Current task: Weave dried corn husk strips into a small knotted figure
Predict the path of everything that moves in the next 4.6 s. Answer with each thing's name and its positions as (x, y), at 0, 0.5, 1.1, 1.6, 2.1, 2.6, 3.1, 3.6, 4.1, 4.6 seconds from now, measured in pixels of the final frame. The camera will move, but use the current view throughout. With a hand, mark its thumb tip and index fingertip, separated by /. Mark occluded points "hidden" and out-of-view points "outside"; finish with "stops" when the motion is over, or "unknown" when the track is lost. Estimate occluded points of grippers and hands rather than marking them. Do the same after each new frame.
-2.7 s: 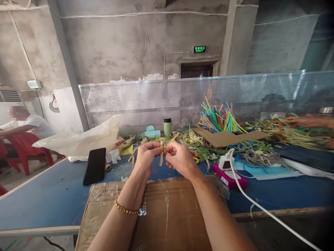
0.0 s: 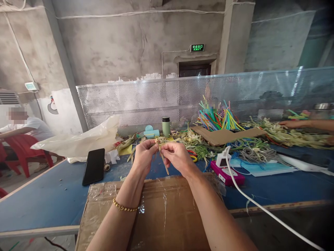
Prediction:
left hand: (163, 144)/(161, 144) (163, 145)/(159, 144) (157, 142)/(154, 143) (156, 141)/(153, 142) (156, 141)/(153, 142) (160, 144)/(159, 141) (162, 147)/(162, 144) (159, 145)/(156, 145) (161, 146)/(159, 146) (166, 148)/(164, 148)
right hand: (160, 151)/(160, 152) (162, 158)/(159, 153) (161, 164)/(159, 161) (160, 162)/(158, 159) (155, 151)/(159, 158) (159, 148)/(160, 153) (163, 151)/(162, 154) (163, 148)/(157, 147) (159, 147)/(159, 151) (163, 145)/(165, 148)

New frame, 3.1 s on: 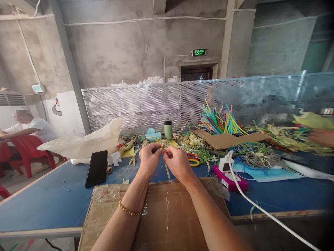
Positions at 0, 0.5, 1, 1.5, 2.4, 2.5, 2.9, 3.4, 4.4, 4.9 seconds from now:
left hand: (165, 150)/(164, 147) (162, 148)/(159, 148) (164, 150)/(162, 149) (168, 152)/(166, 151) (170, 153)/(168, 153) (170, 153)/(168, 152) (166, 152)/(165, 153) (167, 154)/(165, 153) (162, 153)/(162, 151) (165, 151)/(161, 148)
right hand: (165, 154)/(164, 158) (165, 151)/(160, 150) (161, 150)/(161, 154) (165, 148)/(167, 151) (165, 149)/(169, 152) (165, 149)/(168, 153) (167, 149)/(165, 158) (167, 150)/(170, 161) (169, 153)/(167, 153) (169, 152)/(168, 152)

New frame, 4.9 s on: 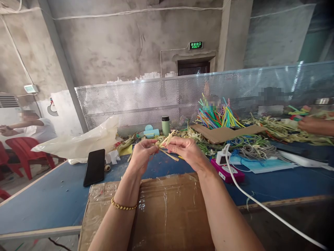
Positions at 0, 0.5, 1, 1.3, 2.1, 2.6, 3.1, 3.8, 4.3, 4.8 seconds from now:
knotted corn husk strips: (159, 146) (159, 145) (159, 145) (160, 145) (161, 146) (163, 146) (163, 150) (171, 160) (164, 150) (166, 151)
left hand: (162, 147)/(158, 144) (161, 148)/(158, 146) (160, 146)/(156, 142) (161, 146)/(157, 141) (163, 149)/(158, 142) (164, 149)/(161, 147) (168, 156)/(163, 145) (173, 165)/(172, 161) (166, 154)/(164, 151) (169, 155)/(167, 150)
right hand: (166, 147)/(164, 148) (162, 143)/(161, 147) (166, 148)/(167, 152) (164, 145)/(165, 151) (166, 146)/(166, 150) (166, 145)/(166, 146) (164, 149)/(167, 155) (167, 138)/(167, 141) (165, 143)/(168, 153) (165, 148)/(167, 151)

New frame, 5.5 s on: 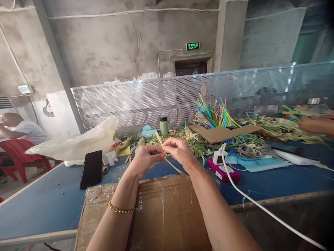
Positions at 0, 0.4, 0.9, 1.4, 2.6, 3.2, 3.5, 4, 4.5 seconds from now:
knotted corn husk strips: (163, 151) (163, 151) (162, 152) (161, 153) (159, 158) (158, 155) (149, 148) (144, 148) (151, 137)
left hand: (167, 157)/(166, 155) (167, 156)/(165, 157) (166, 156)/(165, 158) (166, 155)/(162, 155) (163, 158)/(160, 160) (162, 155)/(158, 156) (154, 147)/(150, 149) (150, 147)/(147, 148) (157, 138)/(154, 140)
right hand: (164, 149)/(164, 150) (162, 148)/(162, 150) (161, 148)/(162, 150) (162, 148)/(162, 152) (162, 160)/(162, 159) (161, 154)/(161, 156) (163, 142)/(161, 146) (146, 172)/(150, 177) (143, 185)/(155, 193)

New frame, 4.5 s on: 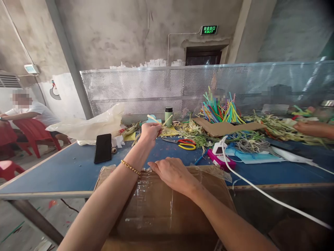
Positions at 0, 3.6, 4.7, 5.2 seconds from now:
knotted corn husk strips: (159, 125) (158, 125) (164, 128) (166, 133)
left hand: (164, 125)/(161, 127) (158, 128)/(160, 129) (166, 129)/(163, 131) (169, 133)/(165, 135)
right hand: (150, 163)/(159, 172) (170, 186)/(164, 193) (172, 134)/(170, 131) (175, 133)/(174, 131)

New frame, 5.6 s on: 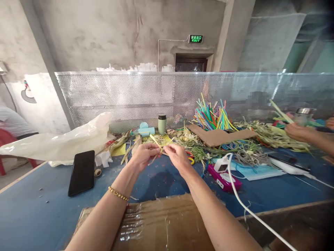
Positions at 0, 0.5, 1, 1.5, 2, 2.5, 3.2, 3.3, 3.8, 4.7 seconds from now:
left hand: (162, 151)/(158, 150) (164, 146)/(159, 151) (162, 148)/(160, 155) (160, 150)/(159, 154) (166, 154)/(163, 154) (165, 156)/(162, 157) (163, 149)/(159, 153) (165, 150)/(161, 153) (164, 152)/(159, 154) (165, 154)/(160, 157)
right hand: (164, 147)/(165, 154) (163, 148)/(166, 154) (159, 149)/(163, 154) (160, 150)/(163, 156) (163, 148)/(168, 155) (165, 148)/(169, 153) (159, 153)/(164, 162) (161, 154)/(164, 162) (160, 158)/(163, 163) (164, 148)/(168, 155)

